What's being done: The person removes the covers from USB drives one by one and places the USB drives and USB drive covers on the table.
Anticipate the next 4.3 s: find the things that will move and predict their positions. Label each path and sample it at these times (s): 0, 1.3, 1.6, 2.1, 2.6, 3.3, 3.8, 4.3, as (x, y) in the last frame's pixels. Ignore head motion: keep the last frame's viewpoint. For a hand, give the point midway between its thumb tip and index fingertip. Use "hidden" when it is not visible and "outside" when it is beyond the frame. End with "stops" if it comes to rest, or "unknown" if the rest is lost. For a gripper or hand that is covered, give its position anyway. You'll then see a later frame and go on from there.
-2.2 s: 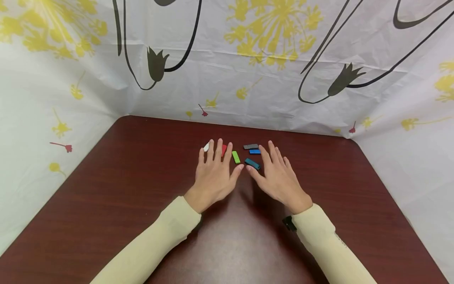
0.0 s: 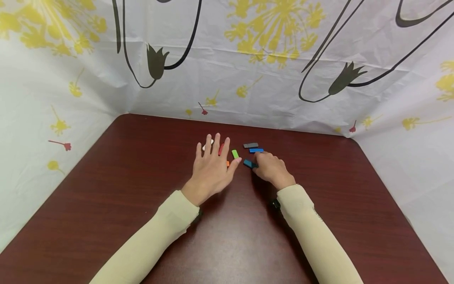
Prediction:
teal USB drive: (253, 165) (262, 159) (260, 162) (265, 162) (261, 158) (262, 159) (275, 153) (280, 151)
teal USB cap: (246, 163) (254, 155) (252, 160) (254, 161) (251, 158) (250, 158) (237, 149) (232, 143)
right hand: (259, 167) (268, 161) (268, 165) (270, 164) (263, 162) (263, 162) (277, 156) (285, 154)

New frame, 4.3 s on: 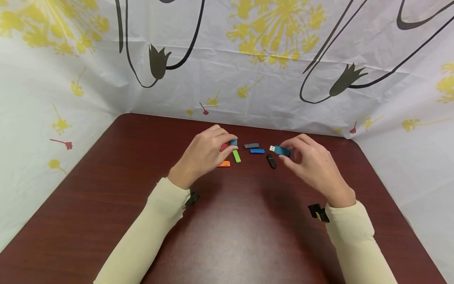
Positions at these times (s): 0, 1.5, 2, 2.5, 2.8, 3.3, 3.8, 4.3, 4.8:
teal USB drive: (282, 151) hidden hidden (270, 218) (270, 219) (271, 215) stops
teal USB cap: (234, 143) hidden (237, 147) (237, 147) (238, 147) (239, 150) (250, 164) (260, 188) (263, 206)
right hand: (286, 154) (277, 210) (274, 214) (273, 214) (274, 215) (276, 201) (275, 165) (274, 150) (279, 142)

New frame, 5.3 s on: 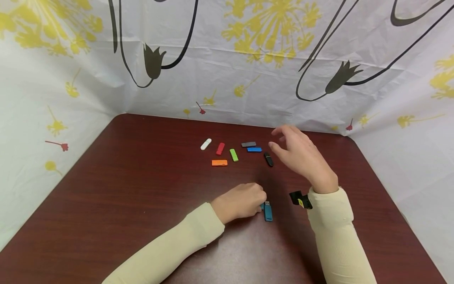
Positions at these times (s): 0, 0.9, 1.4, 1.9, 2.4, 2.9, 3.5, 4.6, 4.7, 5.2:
black USB drive: (270, 162) (270, 162) (270, 162) (268, 161) (270, 160) (269, 161) (269, 158) (245, 151) stops
black USB cap: (267, 155) (267, 155) (267, 155) (266, 156) (265, 156) (263, 160) (264, 155) (238, 150) stops
left hand: (262, 210) (265, 202) (255, 175) (246, 162) (245, 162) (239, 157) (233, 153) (242, 152) stops
right hand: (275, 140) (280, 137) (280, 141) (273, 157) (276, 159) (275, 161) (275, 158) (255, 155) stops

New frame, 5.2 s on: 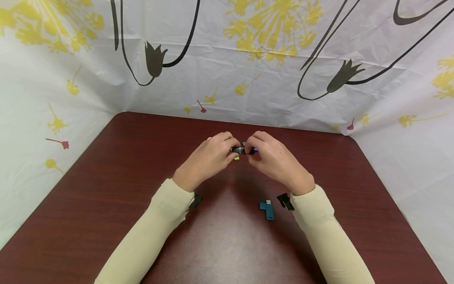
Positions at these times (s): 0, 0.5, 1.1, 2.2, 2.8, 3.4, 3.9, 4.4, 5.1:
black USB drive: (244, 151) (245, 148) (249, 148) (258, 147) (254, 164) hidden hidden hidden hidden
black USB cap: (236, 150) (236, 147) (237, 148) (229, 142) (229, 142) (228, 142) (228, 142) (228, 142) hidden
left hand: (243, 152) (243, 150) (243, 150) (235, 145) stops
right hand: (254, 155) (253, 154) (255, 153) (267, 154) (263, 169) (251, 189) (252, 204) (251, 211) (250, 210)

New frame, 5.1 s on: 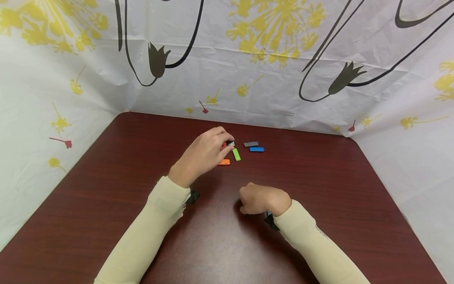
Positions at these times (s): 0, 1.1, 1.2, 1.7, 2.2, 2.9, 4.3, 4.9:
black USB cap: hidden (235, 168) (236, 174) (241, 196) (243, 199) stops
right hand: (251, 211) (257, 186) (258, 184) (263, 180) (265, 179) (265, 179) (272, 162) (274, 162)

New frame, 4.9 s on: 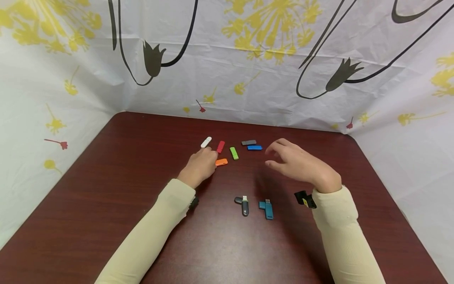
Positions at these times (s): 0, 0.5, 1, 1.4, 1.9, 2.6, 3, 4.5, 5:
orange USB drive: (222, 162) (220, 154) (230, 142) (242, 141) (242, 139) (248, 136) (248, 136) hidden hidden
orange USB cap: (216, 163) (213, 155) (221, 144) (232, 141) (231, 139) (219, 126) (217, 124) (219, 126) (220, 127)
left hand: (220, 165) (216, 157) (225, 145) (236, 142) (237, 141) (227, 131) (224, 127) (224, 130) (226, 131)
right hand: (271, 160) (271, 155) (258, 148) (244, 146) (245, 142) (252, 140) (252, 140) (228, 183) (223, 200)

